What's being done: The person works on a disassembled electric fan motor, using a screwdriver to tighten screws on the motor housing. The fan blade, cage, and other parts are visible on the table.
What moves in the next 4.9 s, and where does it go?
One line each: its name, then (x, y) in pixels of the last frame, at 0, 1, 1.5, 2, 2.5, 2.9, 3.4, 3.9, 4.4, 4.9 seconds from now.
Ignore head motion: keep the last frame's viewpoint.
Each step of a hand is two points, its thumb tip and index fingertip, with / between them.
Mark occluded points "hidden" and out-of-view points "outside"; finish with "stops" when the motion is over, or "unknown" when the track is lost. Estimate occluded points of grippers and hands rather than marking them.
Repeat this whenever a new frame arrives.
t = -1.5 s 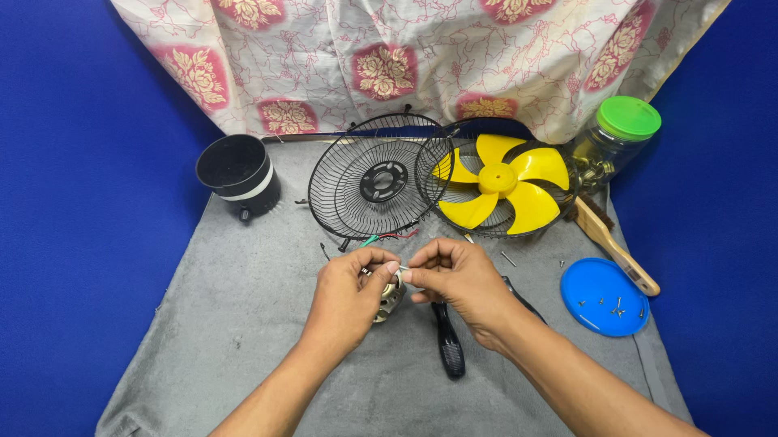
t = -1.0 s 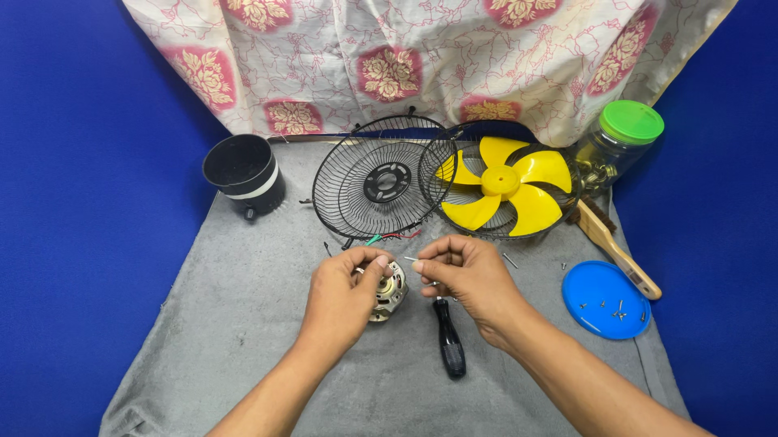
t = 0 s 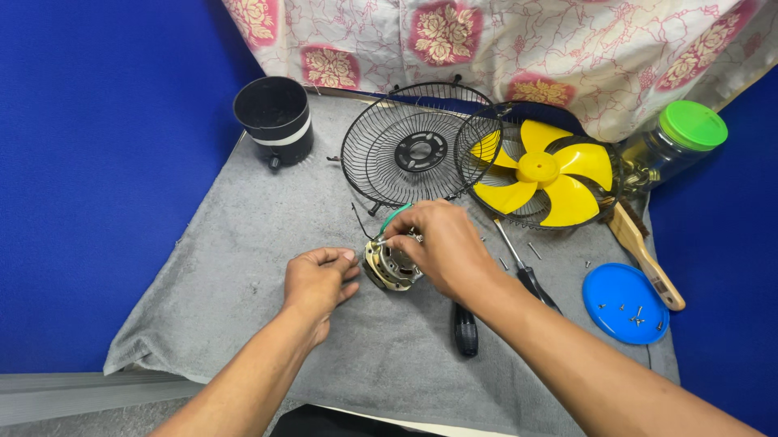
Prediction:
metal fan motor: (391, 263) (383, 269) (376, 267) (372, 267) (373, 263) (387, 256) (389, 260) stops
long silver screw: (381, 240) hidden hidden hidden (364, 248) hidden hidden hidden hidden hidden
right hand: (392, 243)/(392, 234) (378, 251)/(374, 233) (384, 252)/(373, 249) (380, 263)/(361, 248) (384, 258)/(365, 240) (398, 260)/(396, 241) (398, 265)/(404, 251) stops

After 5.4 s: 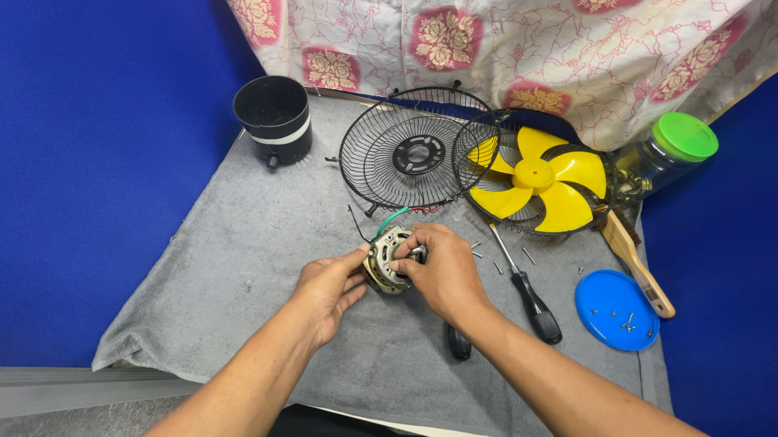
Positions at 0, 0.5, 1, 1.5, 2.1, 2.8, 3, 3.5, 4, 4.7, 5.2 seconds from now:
black-handled Phillips screwdriver: (458, 341) (458, 341) (458, 341) (458, 341) (458, 341) (458, 341) (467, 302) (459, 294) (494, 222) (431, 202) (435, 198)
black-handled flat screwdriver: (524, 288) (524, 288) (516, 273) (461, 268) (513, 285) (541, 302) stops
left hand: (364, 246)/(368, 260) (387, 258)/(381, 256) stops
right hand: (396, 268)/(403, 257) (408, 266)/(411, 246) (520, 299)/(517, 262) (457, 283)/(450, 239) (511, 299)/(518, 272) (459, 299)/(485, 279) (462, 303)/(474, 283) (446, 314)/(467, 285) (502, 247)/(524, 213) (440, 216)/(459, 177) (437, 217)/(455, 177)

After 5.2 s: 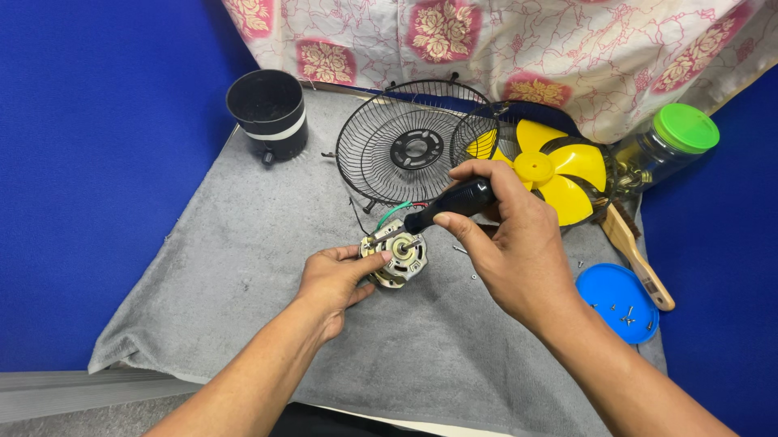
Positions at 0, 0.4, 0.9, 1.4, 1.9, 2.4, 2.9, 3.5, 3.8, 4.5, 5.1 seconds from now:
black-handled Phillips screwdriver: (446, 205) (437, 207) (440, 210) (429, 217) (416, 209) (391, 201) (396, 211) (396, 207) (388, 203) (379, 190) (372, 179)
right hand: (439, 216)/(457, 175) (429, 208)/(438, 172) (434, 207)/(438, 177) (426, 207)/(432, 177) (417, 218)/(409, 179) (386, 212)/(387, 163) (384, 223)/(392, 186) (382, 216)/(376, 171) (385, 210)/(376, 158) (384, 195)/(377, 158) (372, 194)/(368, 136)

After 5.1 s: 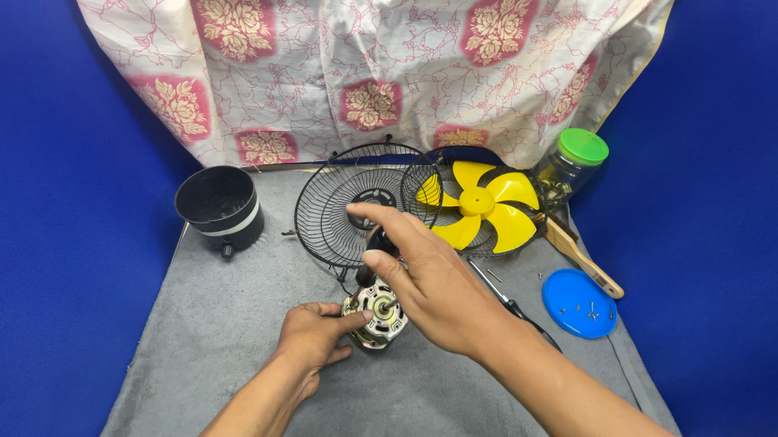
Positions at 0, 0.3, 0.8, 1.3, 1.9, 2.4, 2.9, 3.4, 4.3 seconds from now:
black-handled Phillips screwdriver: (376, 250) (381, 256) (382, 263) (387, 265) (384, 259) (379, 262) (380, 266) (379, 266) (378, 275)
right hand: (368, 259)/(353, 210) (374, 267)/(357, 221) (372, 270)/(358, 233) (380, 271)/(377, 246) (379, 269)/(372, 233) (378, 272)/(357, 224) (377, 272)/(358, 229) (380, 268)/(362, 220) (385, 285)/(357, 244)

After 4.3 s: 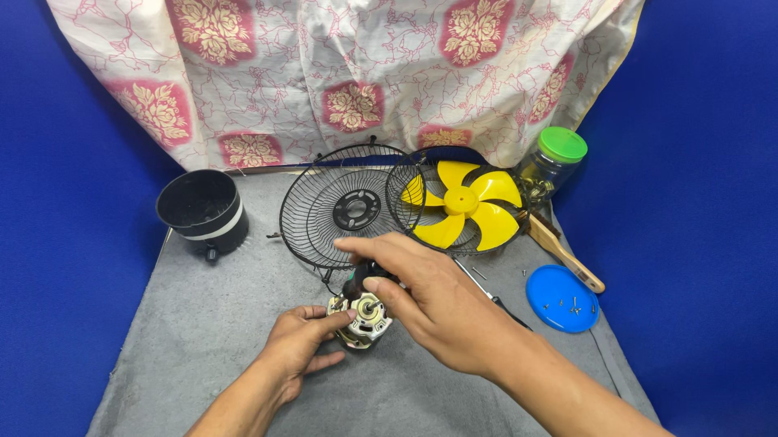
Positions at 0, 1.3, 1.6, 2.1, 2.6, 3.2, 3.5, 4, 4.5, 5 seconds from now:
black-handled Phillips screwdriver: (363, 277) (371, 276) (377, 271) (376, 279) (381, 277) (385, 275) (377, 280) (372, 277) (371, 269) (362, 276)
right hand: (371, 286)/(343, 246) (369, 283)/(368, 249) (372, 271)/(367, 238) (374, 273)/(375, 248) (382, 287)/(376, 242) (378, 286)/(372, 242) (366, 298)/(364, 250) (370, 292)/(362, 249) (373, 278)/(357, 242) (371, 284)/(347, 257)

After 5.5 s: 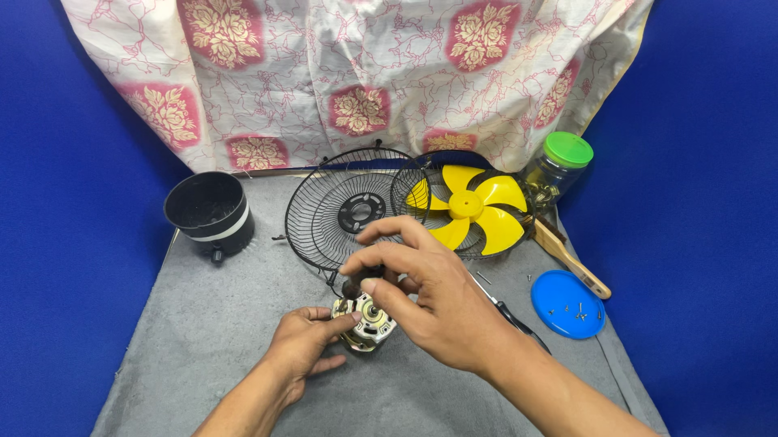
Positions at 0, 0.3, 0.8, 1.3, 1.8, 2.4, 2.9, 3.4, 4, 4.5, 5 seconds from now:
black-handled Phillips screwdriver: (360, 280) (364, 272) (361, 262) (357, 273) (360, 277) (361, 278) (360, 279) (356, 280) (365, 275) (371, 276) (364, 273)
right hand: (372, 287)/(351, 271) (365, 287)/(350, 256) (384, 290)/(342, 279) (370, 280)/(339, 250) (365, 285)/(341, 254) (375, 280)/(347, 259) (371, 279)/(346, 251) (360, 286)/(343, 256) (382, 282)/(350, 248) stops

